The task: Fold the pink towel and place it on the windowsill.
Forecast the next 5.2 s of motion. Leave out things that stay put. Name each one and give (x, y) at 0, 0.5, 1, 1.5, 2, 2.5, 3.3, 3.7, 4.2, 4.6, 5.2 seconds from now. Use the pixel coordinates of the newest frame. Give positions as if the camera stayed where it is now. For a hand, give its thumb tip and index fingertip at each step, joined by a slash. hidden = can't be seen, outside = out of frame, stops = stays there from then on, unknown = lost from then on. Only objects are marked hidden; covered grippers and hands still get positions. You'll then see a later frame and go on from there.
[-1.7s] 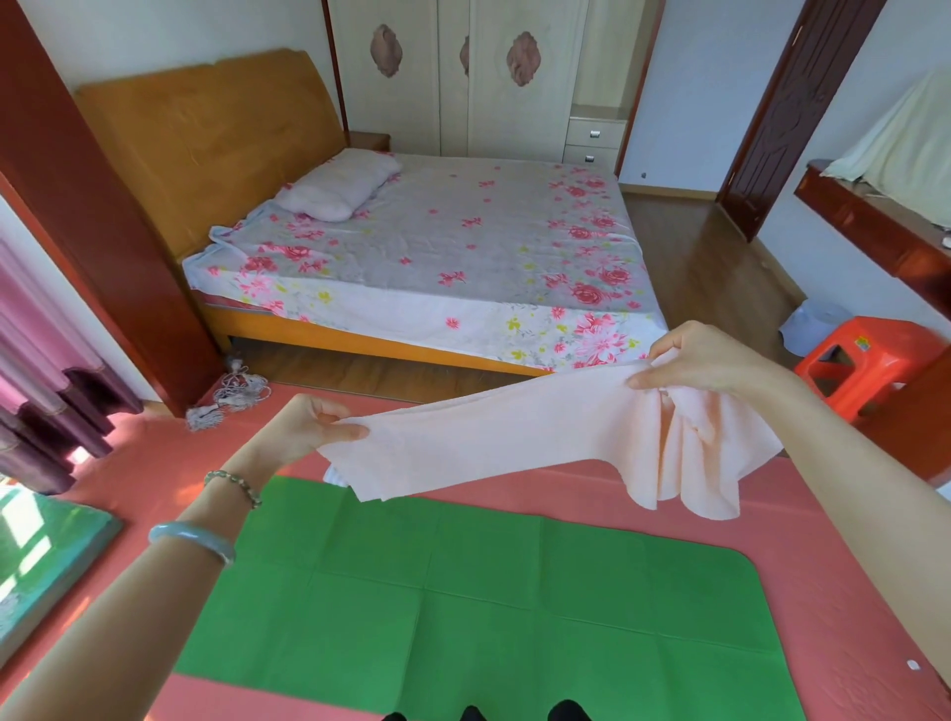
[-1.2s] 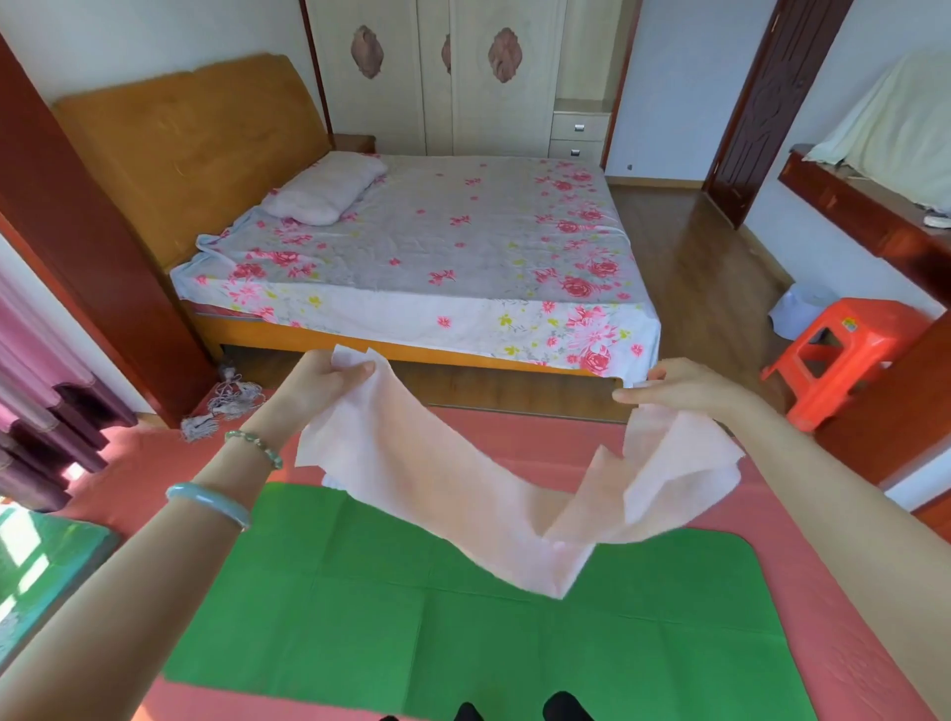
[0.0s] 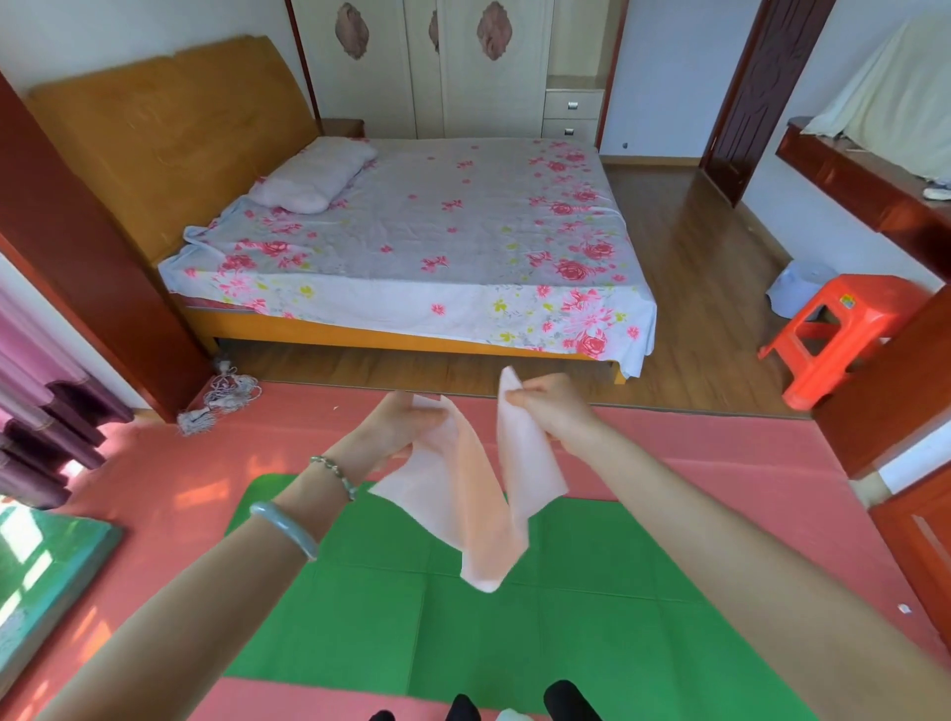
pink towel: (483, 498) (450, 496) (437, 446) (417, 472) (432, 497) (439, 443) (409, 483) (387, 513) (326, 531) (212, 535) (5, 621)
left hand: (440, 418)/(444, 429) (459, 377)/(475, 412) (460, 360)/(457, 380) (400, 338)/(398, 359) (363, 409)/(398, 434) (389, 425)/(394, 416) (356, 467)/(333, 445) (304, 470)/(275, 446) (261, 526)/(248, 498) (125, 508)/(134, 509) outside
right hand: (507, 400)/(524, 417) (460, 450)/(441, 443) (511, 444)/(479, 382) (451, 494)/(426, 484) (446, 428)/(406, 412) (457, 401)/(444, 391) (457, 443)/(434, 417) (418, 433)/(406, 422) (351, 474)/(331, 456) (229, 460)/(241, 470) (73, 585)/(69, 576)

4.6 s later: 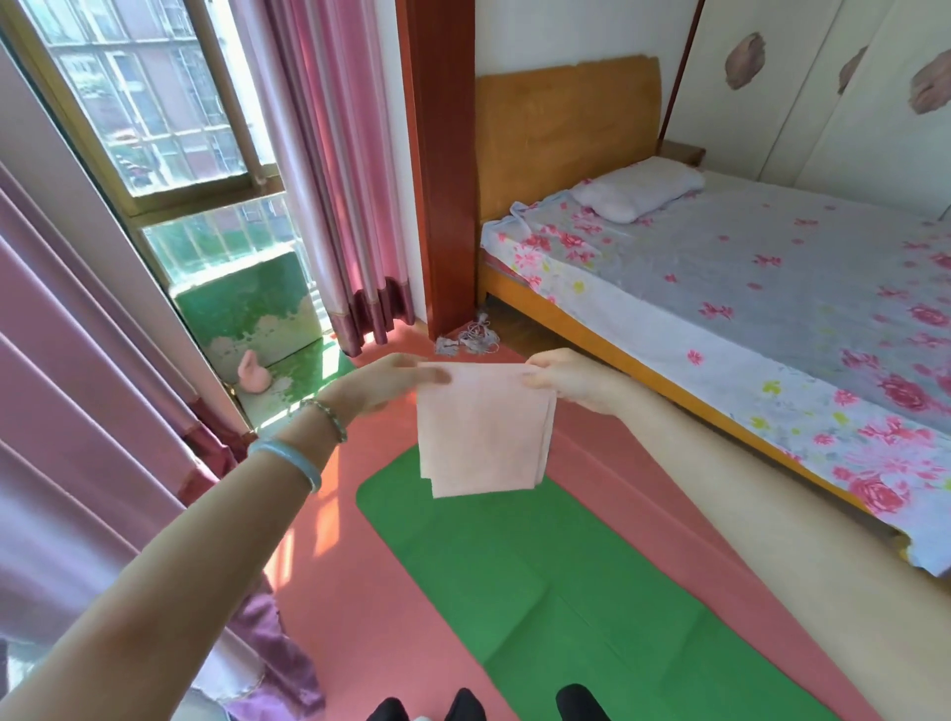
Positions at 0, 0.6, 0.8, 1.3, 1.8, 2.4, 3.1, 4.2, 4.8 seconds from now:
pink towel: (484, 427) (362, 403) (345, 403) (317, 375) (267, 346) (206, 300) (216, 269) (271, 407) (272, 400)
left hand: (454, 375)/(449, 379) (321, 336)/(337, 340) (285, 351)/(307, 355) (273, 382)/(267, 366) (231, 348)/(237, 353) (189, 281)/(198, 286) (201, 269)/(202, 277) (262, 409)/(257, 408) (257, 385)/(244, 384)
right hand: (521, 382)/(524, 394) (397, 405)/(394, 398) (371, 385)/(361, 377) (318, 335)/(332, 324) (282, 322)/(280, 316) (208, 281)/(223, 280) (226, 259)/(227, 258) (280, 403)/(285, 405) (273, 374)/(279, 370)

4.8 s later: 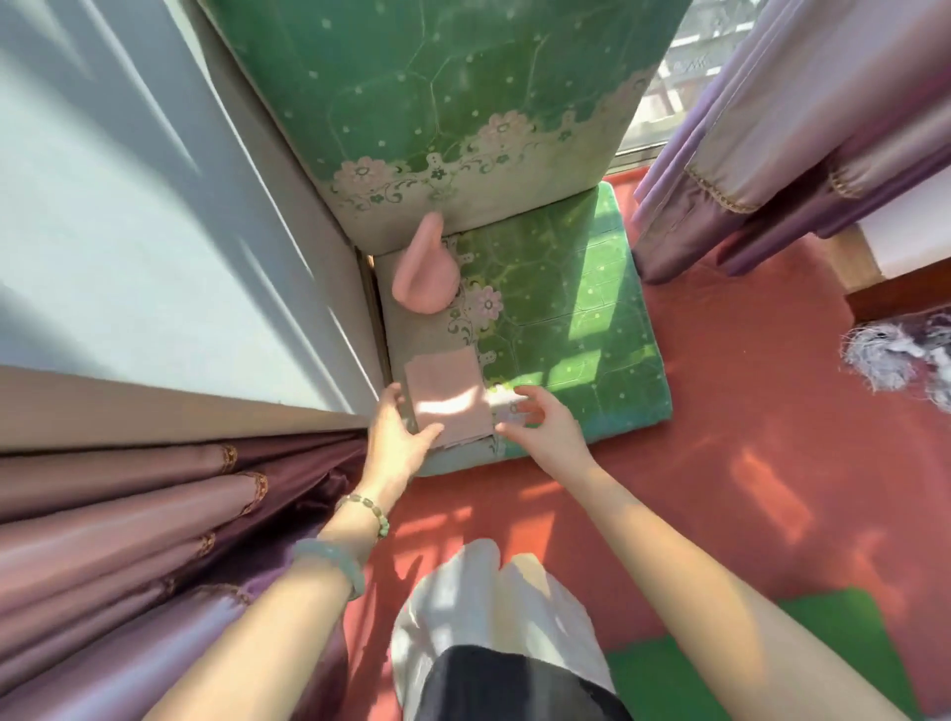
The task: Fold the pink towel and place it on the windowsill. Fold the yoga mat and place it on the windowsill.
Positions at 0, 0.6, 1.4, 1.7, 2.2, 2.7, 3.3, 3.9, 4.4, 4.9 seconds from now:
green and blue yoga mat: (810, 654) (810, 654) (810, 654) (810, 654) (810, 654) (810, 654) (810, 654) (810, 654) (810, 654) outside

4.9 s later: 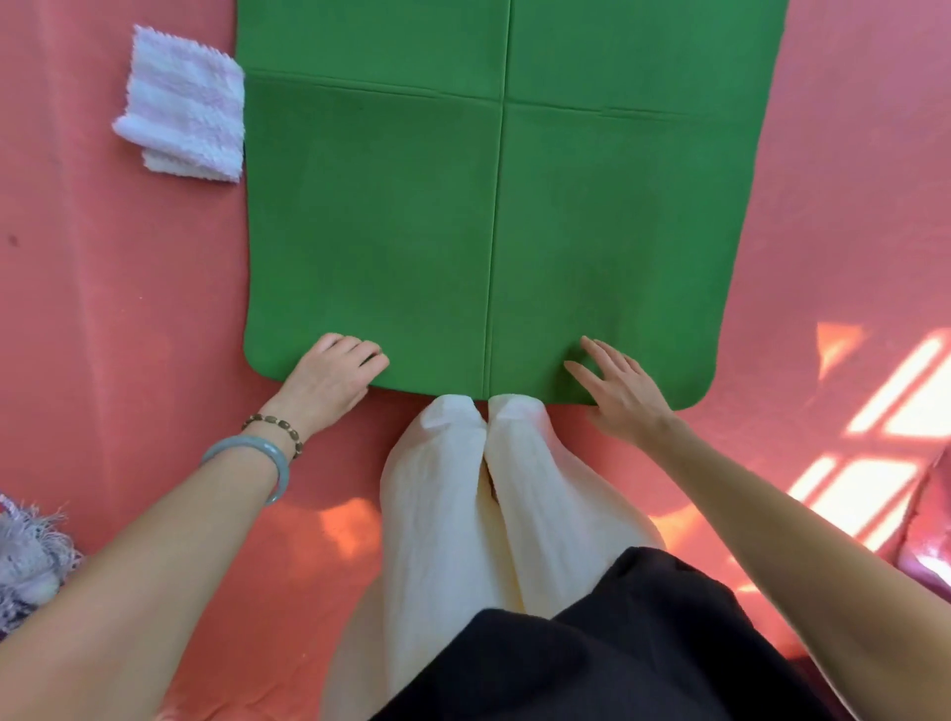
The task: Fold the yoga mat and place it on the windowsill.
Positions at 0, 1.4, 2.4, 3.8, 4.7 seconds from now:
green and blue yoga mat: (498, 178) outside outside outside outside
left hand: (348, 396)/(371, 370) outside (438, 54)/outside outside outside
right hand: (596, 412)/(575, 363) (635, 19)/outside (577, 31)/(601, 1) outside outside

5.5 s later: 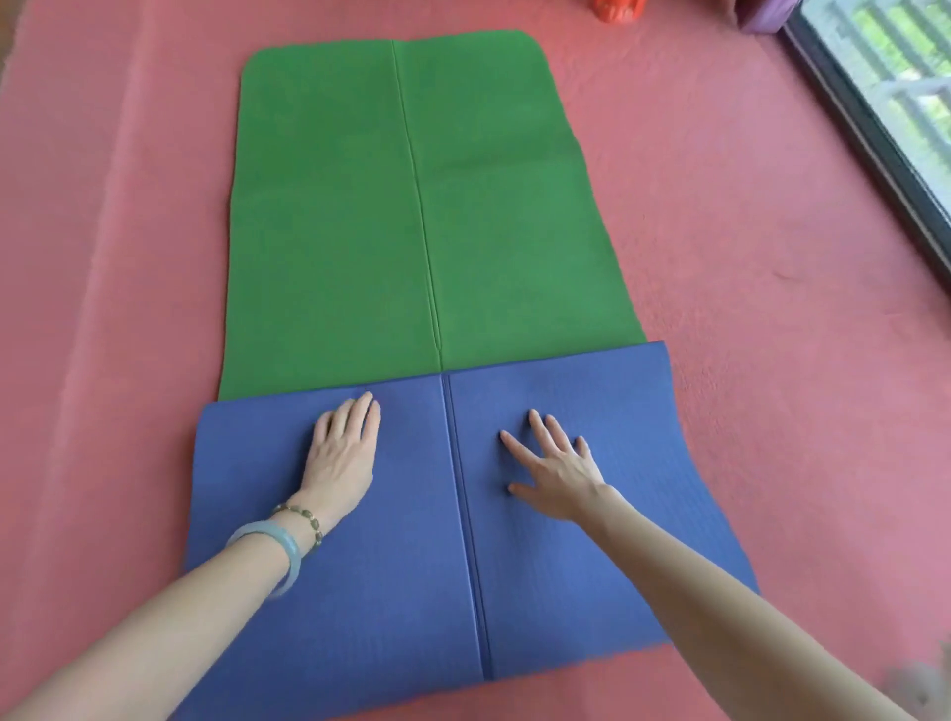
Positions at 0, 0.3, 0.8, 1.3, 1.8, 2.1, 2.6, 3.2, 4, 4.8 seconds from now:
green and blue yoga mat: (446, 379) (447, 378) (447, 382) (447, 374) (399, 266) (403, 204) (424, 167) (422, 211) stops
left hand: (346, 470)/(368, 416) (429, 652)/(410, 589) (397, 709)/(419, 590) (394, 596)/(406, 581) (326, 449)/(298, 398) (307, 255)/(278, 216) (337, 121)/(310, 104) (352, 180)/(340, 168) (400, 334)/(407, 271) (377, 393)/(384, 313)
right hand: (511, 480)/(507, 425) (535, 531)/(517, 479) (527, 577)/(521, 530) (576, 607)/(535, 560) (556, 404)/(527, 372) (540, 251)/(537, 234) (492, 126)/(493, 113) (467, 173)/(466, 158) (463, 183)/(455, 154) (527, 358)/(509, 310)

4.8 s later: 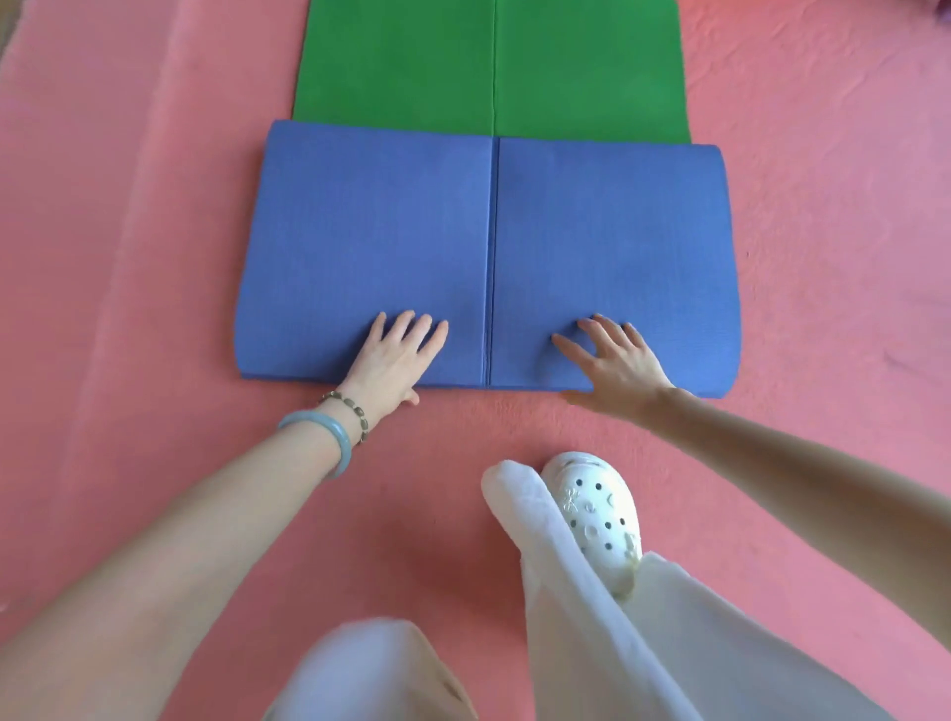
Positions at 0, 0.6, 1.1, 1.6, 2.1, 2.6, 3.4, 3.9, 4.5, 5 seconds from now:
green and blue yoga mat: (492, 208) (493, 190) (513, 20) outside outside outside (504, 21) outside hidden hidden
left hand: (408, 410)/(430, 325) (417, 344)/(446, 316) (424, 165)/(417, 150) outside outside outside outside outside unknown
right hand: (576, 407)/(568, 348) (591, 373)/(557, 317) (648, 153)/(624, 152) outside outside outside outside outside unknown

